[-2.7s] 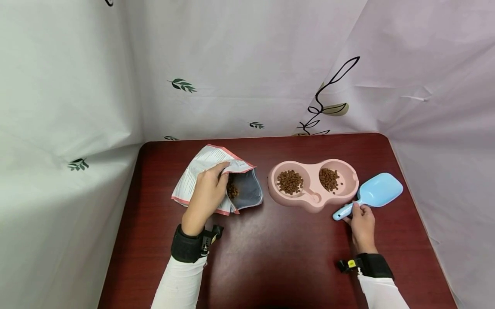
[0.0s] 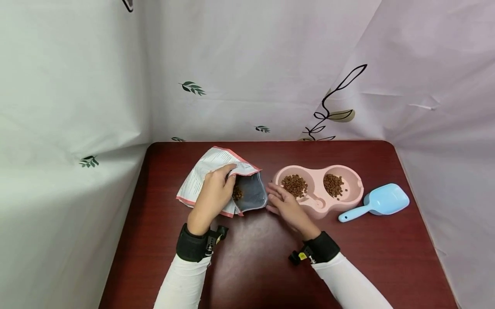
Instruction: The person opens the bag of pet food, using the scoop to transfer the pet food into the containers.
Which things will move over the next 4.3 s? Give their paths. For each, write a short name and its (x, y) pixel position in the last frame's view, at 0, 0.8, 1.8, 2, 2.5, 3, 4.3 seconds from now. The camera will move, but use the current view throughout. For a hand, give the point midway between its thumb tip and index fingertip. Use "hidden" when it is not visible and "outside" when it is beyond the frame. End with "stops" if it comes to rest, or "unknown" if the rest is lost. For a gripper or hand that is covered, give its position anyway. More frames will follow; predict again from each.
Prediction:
red and white pet food bag: (222, 181) (223, 183) (242, 191) (244, 189) (245, 188) (238, 190) (247, 195)
left hand: (236, 169) (235, 169) (230, 162) (231, 182) (234, 196) (214, 196) (218, 175)
right hand: (270, 191) (262, 198) (272, 193) (273, 191) (269, 164) (264, 176) (279, 182)

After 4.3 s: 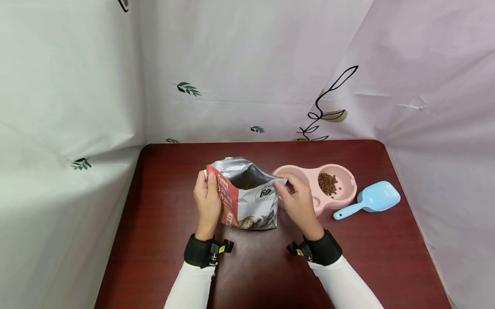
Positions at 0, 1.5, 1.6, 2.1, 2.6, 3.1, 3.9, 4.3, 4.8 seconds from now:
left hand: (215, 175) (209, 159) (209, 160) (215, 154) (215, 156) (226, 159) (235, 160) stops
right hand: (276, 181) (282, 164) (282, 164) (282, 163) (282, 163) (281, 165) (283, 165) (283, 164) (279, 161)

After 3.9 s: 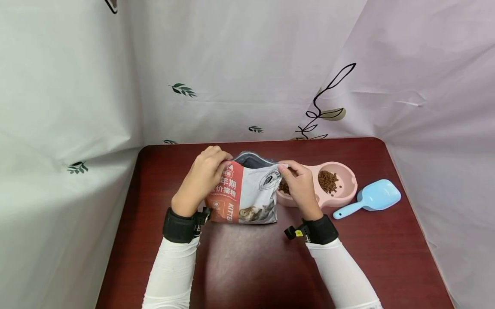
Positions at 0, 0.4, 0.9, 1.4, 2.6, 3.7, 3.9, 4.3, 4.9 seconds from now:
right hand: (280, 166) (281, 165) (276, 162) (278, 164) (269, 162) (261, 165) (261, 165) (254, 162) (255, 161)

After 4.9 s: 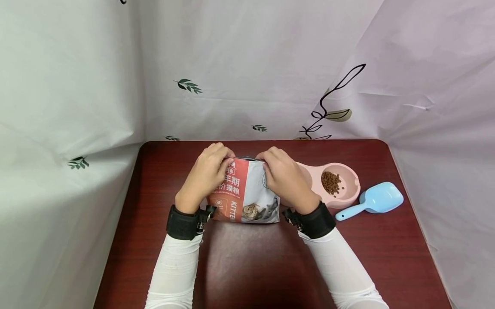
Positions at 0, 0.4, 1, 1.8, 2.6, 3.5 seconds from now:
left hand: (234, 160) (234, 160) (234, 161) (237, 165) (245, 166) (243, 169)
right hand: (261, 161) (257, 165) (259, 167) (254, 167) stops

